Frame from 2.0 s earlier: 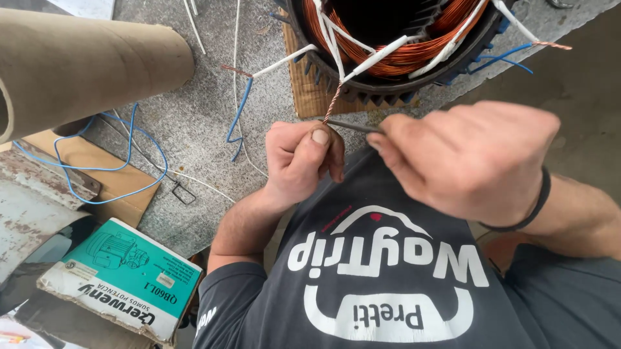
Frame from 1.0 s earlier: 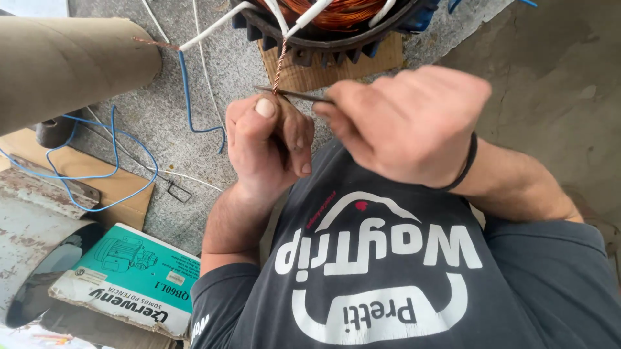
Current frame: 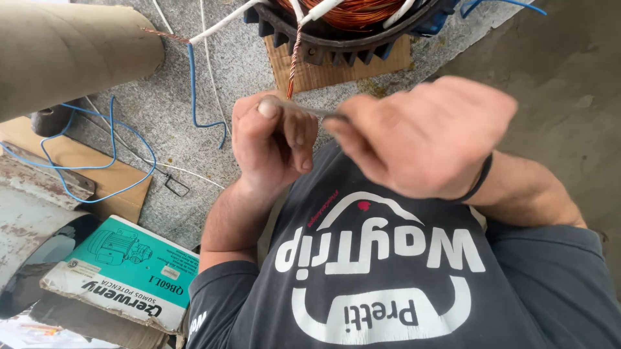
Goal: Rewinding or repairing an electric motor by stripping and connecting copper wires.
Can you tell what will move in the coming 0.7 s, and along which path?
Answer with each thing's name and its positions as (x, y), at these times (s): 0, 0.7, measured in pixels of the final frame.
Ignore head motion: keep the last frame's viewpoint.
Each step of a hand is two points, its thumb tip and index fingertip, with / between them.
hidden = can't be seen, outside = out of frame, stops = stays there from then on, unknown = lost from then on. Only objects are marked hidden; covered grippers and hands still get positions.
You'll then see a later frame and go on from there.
small steel scraping knife: (318, 111) (352, 95)
twisted copper lead with white sleeves: (294, 63) (325, 40)
left hand: (264, 99)/(288, 137) (277, 59)/(285, 56)
right hand: (344, 108)/(365, 103) (352, 105)/(351, 75)

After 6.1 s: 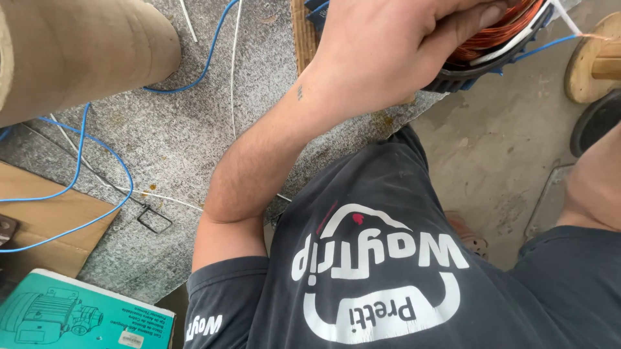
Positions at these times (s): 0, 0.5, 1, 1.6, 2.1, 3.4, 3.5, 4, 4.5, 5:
small steel scraping knife: hidden hidden hidden hidden hidden (472, 84) (475, 56) (483, 66) (489, 74) (477, 62)
twisted copper lead with white sleeves: hidden hidden hidden hidden hidden hidden hidden (490, 65) (510, 66) (532, 59)
left hand: (489, 16)/outside (510, 40)/(528, 21) (507, 47)/(535, 27) (504, 58)/(533, 38) (509, 70)/(522, 53) (479, 76)/(520, 50) (472, 72)/(499, 50) (481, 69)/(520, 50) (481, 72)/(512, 61) (496, 81)/(519, 73)
right hand: (568, 28)/(558, 1) (550, 62)/(552, 36) (534, 80)/(540, 64) (520, 88)/(528, 74) (524, 82)/(527, 62) (519, 93)/(516, 85) (519, 94)/(516, 85) (499, 96)/(503, 82) (503, 107)/(510, 91) (536, 90)/(536, 85)

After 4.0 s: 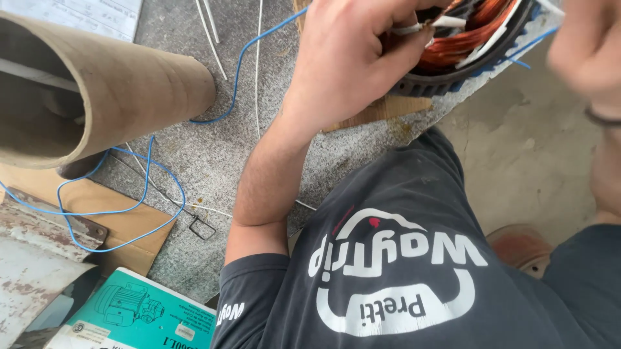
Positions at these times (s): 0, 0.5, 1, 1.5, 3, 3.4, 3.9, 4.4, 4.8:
small steel scraping knife: (497, 18) (526, 21) (486, 19) hidden (597, 17) (595, 105) (589, 47) (571, 12) outside
twisted copper lead with white sleeves: (427, 26) (449, 20) (470, 3) (468, 29) (454, 39) (425, 43) (430, 57) (442, 70) (420, 95)
left hand: (424, 33)/outside (420, 38)/(443, 14) (440, 40)/(456, 25) (429, 51)/(447, 30) (441, 53)/(443, 31) (419, 55)/(429, 31) (408, 74)/(425, 68) (419, 102)/(441, 90) (413, 111)/(412, 109)
right hand: (498, 49)/(491, 32) (539, 57)/(545, 34) (522, 30)/(526, 24) (590, 22)/(585, 28) (516, 48)/(532, 46) (518, 129)/(522, 102) (550, 61)/(545, 65) (541, 6)/outside outside

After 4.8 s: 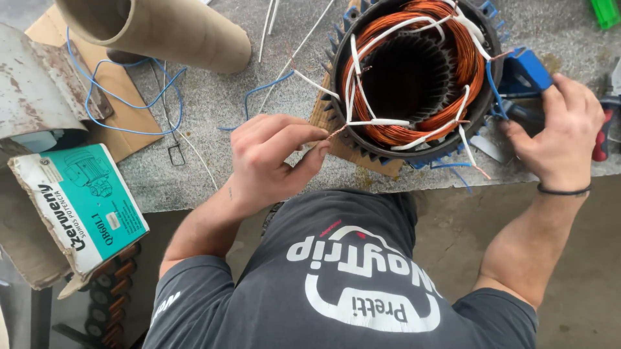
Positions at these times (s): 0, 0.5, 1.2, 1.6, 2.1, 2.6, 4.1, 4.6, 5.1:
blue-handled side cutters: (519, 109) (584, 237) (349, 163) (352, 160) (344, 160) (345, 163) (335, 129) (338, 127) (316, 152)
twisted copper lead with white sleeves: (336, 133) (338, 129) (330, 124) (335, 119) (331, 120) (332, 119) hidden hidden (339, 90)
right hand: (511, 126)/(546, 95) (600, 253)/(619, 223) (343, 187)/(334, 155) (345, 187)/(340, 151) (336, 188)/(325, 169) (338, 187)/(327, 168) (348, 155)/(332, 126) (348, 150)/(336, 122) (327, 170)/(315, 140)

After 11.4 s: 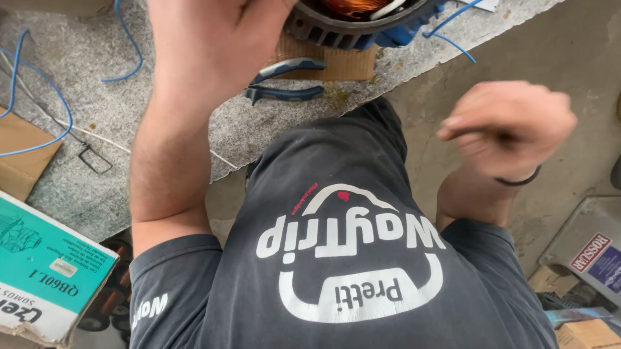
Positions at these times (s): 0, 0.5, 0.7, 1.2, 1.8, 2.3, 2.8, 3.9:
small steel scraping knife: (485, 5) (436, 52) (419, 68) (382, 104) (278, 45) (297, 25) (238, 126) (336, 8)
twisted copper lead with white sleeves: hidden outside (307, 2) (295, 45) (275, 51) (290, 40) (290, 40) (284, 17)
left hand: outside/(268, 7) (285, 12)/outside (297, 19)/(300, 10) (297, 62)/(285, 55) (269, 89)/(262, 86) (238, 78)/(213, 25) (174, 104)/outside (270, 12)/outside
right hand: (463, 118)/(461, 111) (452, 26)/(464, 6) (477, 27)/(489, 17) (392, 118)/(402, 88) (326, 97)/(286, 50) (341, 57)/(319, 4) (321, 114)/(288, 88) (351, 13)/outside

